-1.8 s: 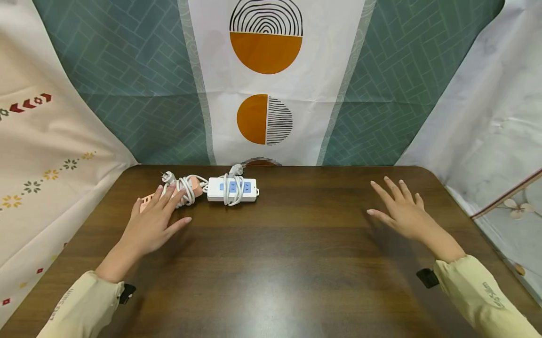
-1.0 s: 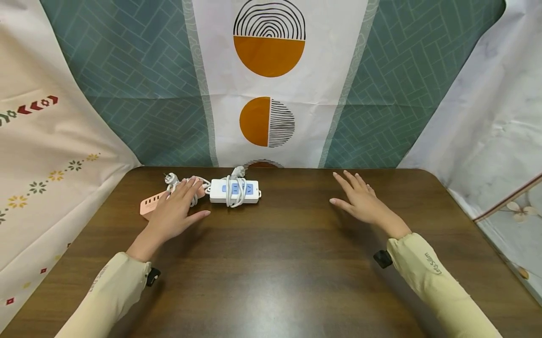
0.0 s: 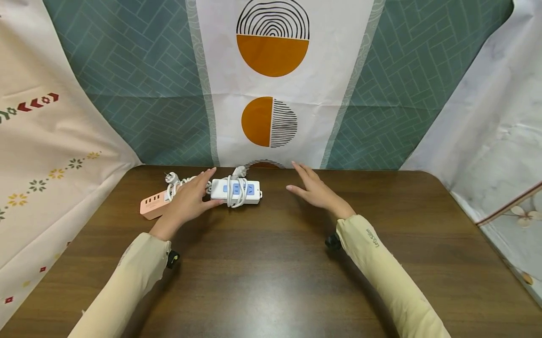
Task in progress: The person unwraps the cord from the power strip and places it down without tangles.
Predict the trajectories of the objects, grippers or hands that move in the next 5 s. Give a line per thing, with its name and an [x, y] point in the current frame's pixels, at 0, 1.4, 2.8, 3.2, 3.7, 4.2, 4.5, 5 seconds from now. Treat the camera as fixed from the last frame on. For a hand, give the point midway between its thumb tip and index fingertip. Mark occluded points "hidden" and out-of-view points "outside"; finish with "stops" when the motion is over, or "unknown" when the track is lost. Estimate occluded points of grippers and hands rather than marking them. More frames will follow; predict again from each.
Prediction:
white power strip with cord: [235, 192] [237, 190] [254, 183] [257, 181] [259, 175] [259, 172] [257, 169] [253, 170]
left hand: [216, 185] [220, 190] [237, 184] [241, 183] [241, 177] [242, 173] [239, 170] [235, 172]
right hand: [288, 174] [250, 187] [266, 186] [274, 180] [265, 194] [252, 193] [249, 193] [256, 195]

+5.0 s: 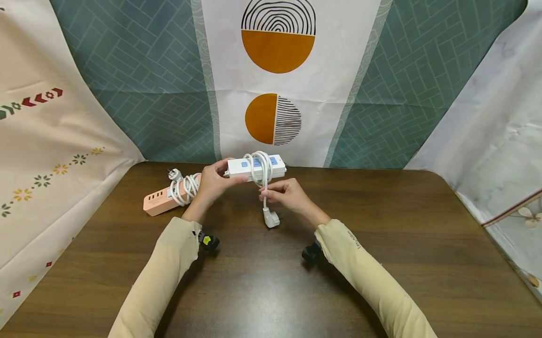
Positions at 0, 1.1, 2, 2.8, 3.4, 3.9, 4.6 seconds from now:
white power strip with cord: [257, 168] [256, 178] [251, 179] [250, 183] [250, 184] [250, 183] [247, 179]
left hand: [239, 170] [240, 180] [232, 181] [232, 184] [232, 184] [231, 184] [229, 181]
right hand: [259, 193] [280, 180] [309, 176] [325, 166] [332, 164] [336, 168] [347, 176]

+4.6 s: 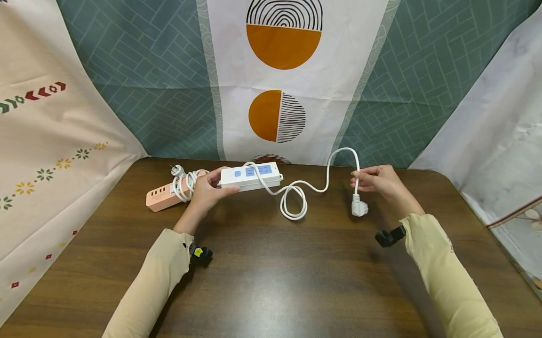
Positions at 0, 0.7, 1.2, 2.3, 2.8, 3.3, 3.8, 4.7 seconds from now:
right hand: [352, 174] [367, 181] [375, 182] [404, 184] [406, 184] [402, 183] [394, 178] [372, 171]

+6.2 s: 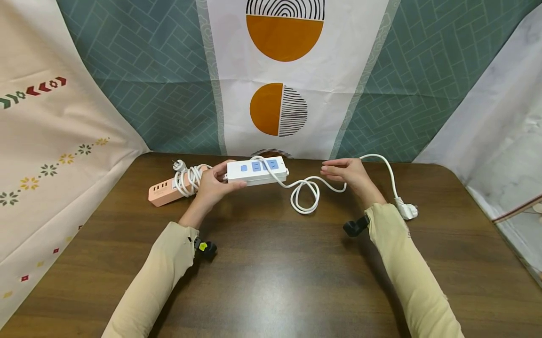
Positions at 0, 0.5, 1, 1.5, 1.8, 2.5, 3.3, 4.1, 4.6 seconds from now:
right hand: [322, 165] [307, 167] [297, 173] [293, 182] [294, 188] [298, 182] [305, 166] [317, 166] [321, 176]

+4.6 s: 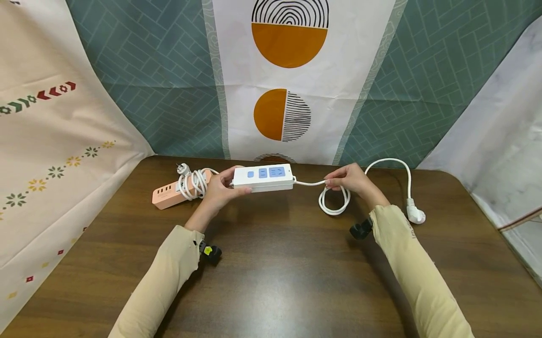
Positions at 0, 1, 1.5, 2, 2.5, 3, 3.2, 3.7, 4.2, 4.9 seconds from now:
left hand: [245, 179] [249, 175] [249, 175] [251, 177] [251, 179] [250, 180] [250, 180] [250, 178] [244, 177] [226, 179]
right hand: [324, 181] [333, 190] [335, 196] [335, 195] [332, 184] [331, 179] [329, 177] [325, 175] [316, 173] [281, 173]

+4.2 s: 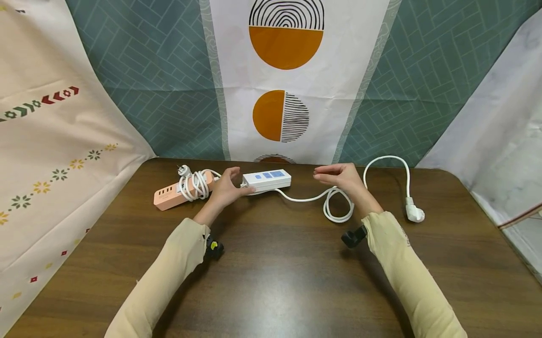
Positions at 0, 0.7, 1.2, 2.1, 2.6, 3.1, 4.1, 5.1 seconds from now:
left hand: [244, 178] [226, 179] [208, 181] [177, 180] [164, 181] [163, 186] [168, 195] [172, 186]
right hand: [314, 173] [280, 173] [255, 172] [216, 172] [208, 174] [203, 174] [204, 179] [214, 171]

